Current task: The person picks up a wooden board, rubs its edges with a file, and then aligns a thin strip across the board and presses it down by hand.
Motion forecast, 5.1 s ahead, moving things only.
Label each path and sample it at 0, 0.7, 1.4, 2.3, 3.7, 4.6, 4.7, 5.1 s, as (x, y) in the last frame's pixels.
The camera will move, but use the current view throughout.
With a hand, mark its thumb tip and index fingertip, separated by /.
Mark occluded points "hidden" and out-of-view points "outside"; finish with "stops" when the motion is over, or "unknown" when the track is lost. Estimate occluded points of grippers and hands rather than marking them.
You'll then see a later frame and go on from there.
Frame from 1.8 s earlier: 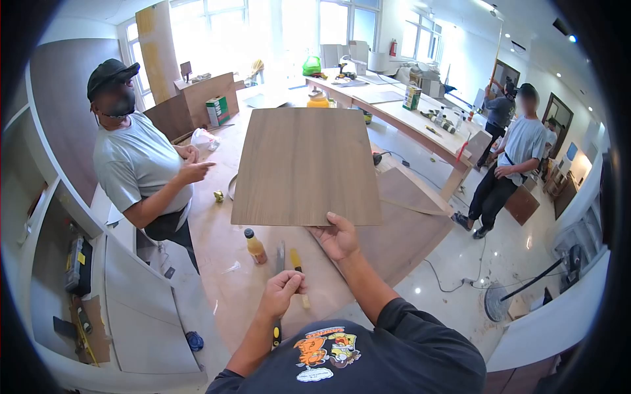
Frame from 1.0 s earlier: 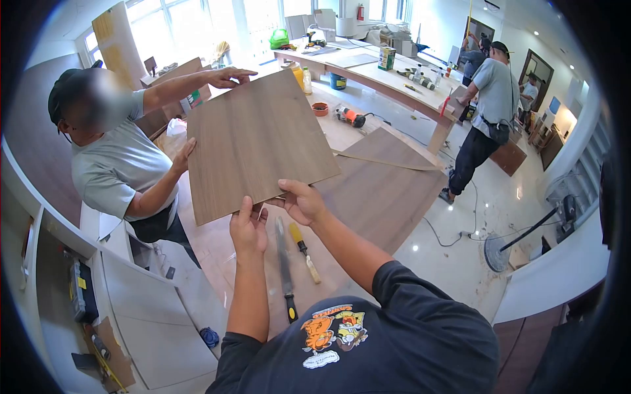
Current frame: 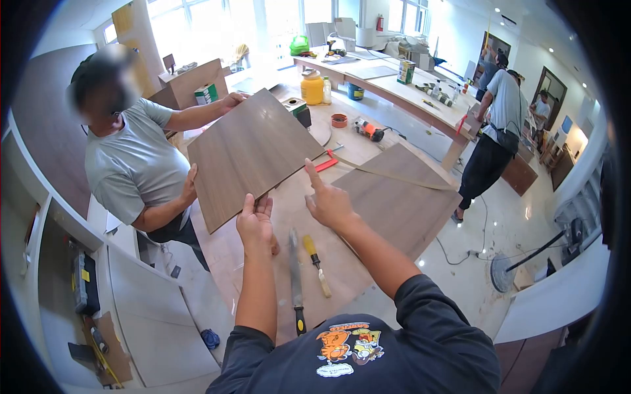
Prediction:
small brown wood-grain cabinet door panel: (252, 156) (238, 170) (240, 159) stops
left hand: (247, 196)/(252, 192) (238, 204)/(242, 201) (267, 202)/(275, 202) (410, 271)/(404, 257) (375, 283)/(381, 288) (398, 339)/(396, 343) (393, 342)/(391, 347) (365, 344)/(360, 349)
right hand: (309, 198)/(312, 159) (304, 199)/(297, 166) (359, 255)/(363, 261) (442, 310)/(443, 314) (453, 269)/(455, 272) (407, 213)/(402, 205) (397, 218)/(394, 205) (399, 225)/(397, 206)

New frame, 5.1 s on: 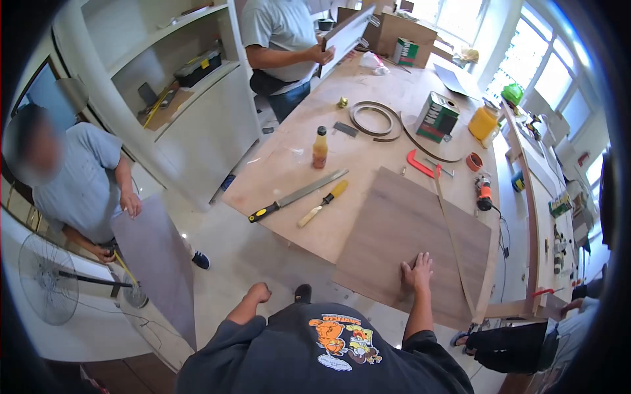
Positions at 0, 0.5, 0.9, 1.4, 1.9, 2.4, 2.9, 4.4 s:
left hand: (271, 291)/(266, 290) (313, 306)/(307, 302) (321, 341)/(315, 339) (327, 333)/(320, 329) (307, 334)/(301, 333) (304, 328)/(299, 326) (307, 343)/(302, 341) (313, 340)/(307, 341)
right hand: (404, 264)/(423, 254) (412, 266)/(425, 252) (411, 271)/(421, 255) (389, 272)/(389, 257) (366, 266)/(358, 256) (362, 261)/(357, 251) (388, 261)/(388, 248) (427, 269)/(428, 271)

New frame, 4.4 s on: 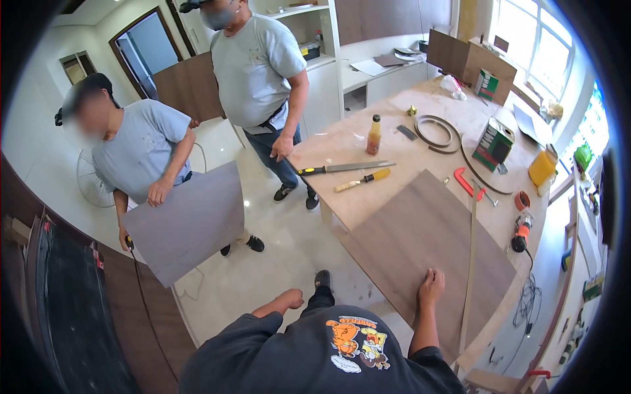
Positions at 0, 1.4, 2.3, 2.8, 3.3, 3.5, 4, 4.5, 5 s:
left hand: (303, 302)/(298, 301) (311, 300)/(306, 300) (312, 311)/(311, 309) (311, 312)/(309, 313) (310, 308)/(308, 307) (313, 312)/(307, 311) (309, 312)/(304, 309) (311, 305)/(305, 302) (313, 303)/(307, 302)

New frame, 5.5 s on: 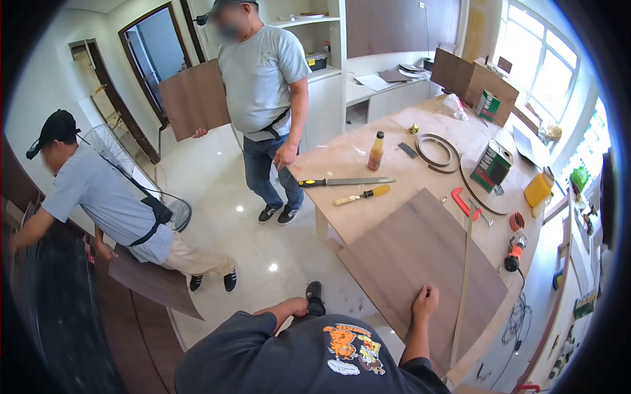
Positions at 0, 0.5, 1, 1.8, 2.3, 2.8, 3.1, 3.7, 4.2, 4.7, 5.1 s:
left hand: (308, 313)/(302, 312) (307, 313)/(302, 312) (307, 313)/(304, 311) (307, 315)/(301, 313) (306, 315)/(299, 310) (306, 318)/(302, 312) (306, 318)/(302, 313) (307, 318)/(305, 313) (351, 315)/(342, 312) (405, 269)/(402, 272) (401, 266)/(399, 269)
right hand: (426, 288)/(427, 288) (426, 289)/(426, 289) (429, 288)/(428, 289) (429, 288)/(428, 294) (429, 290)/(429, 291) (428, 291)/(428, 291) (427, 292)/(428, 292) (427, 292)/(428, 293) (426, 293)/(427, 293) (426, 292)/(426, 293) (404, 272)/(401, 274)

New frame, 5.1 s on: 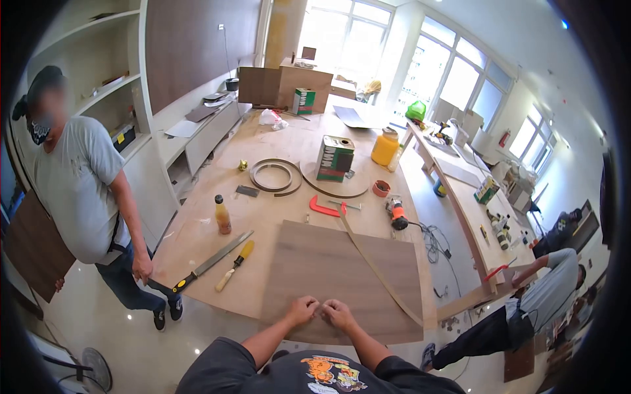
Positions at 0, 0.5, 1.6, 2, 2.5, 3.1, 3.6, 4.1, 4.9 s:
right hand: (324, 306)/(323, 310) (318, 305)/(315, 311) (317, 301)/(311, 301) (313, 306)/(309, 302) (317, 309)/(313, 305) (320, 304)/(316, 302) (320, 305)/(317, 305) (320, 306)/(317, 305) (323, 307)/(323, 307)

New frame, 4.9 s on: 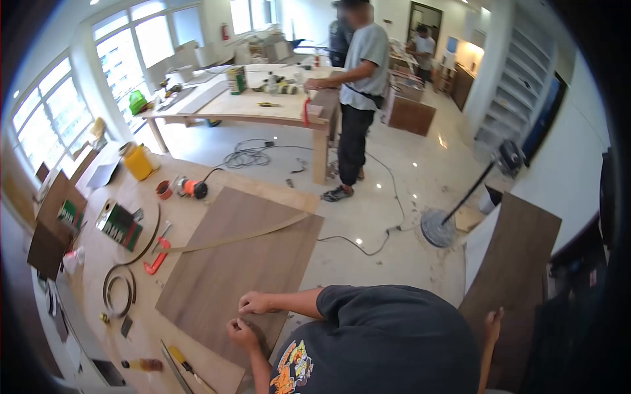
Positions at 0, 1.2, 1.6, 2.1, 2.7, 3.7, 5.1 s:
left hand: (238, 320)/(240, 321) (255, 267)/(256, 273) (259, 270)/(255, 275) (265, 272)/(261, 278) (265, 272)/(261, 278) (274, 276)/(270, 281) (271, 275)/(268, 281)
right hand: (241, 314)/(242, 313) (344, 277)/(348, 279) (377, 309)/(379, 312) (372, 327)/(376, 330) (366, 328)/(370, 326) (370, 329)/(374, 328) (376, 326)/(380, 327)

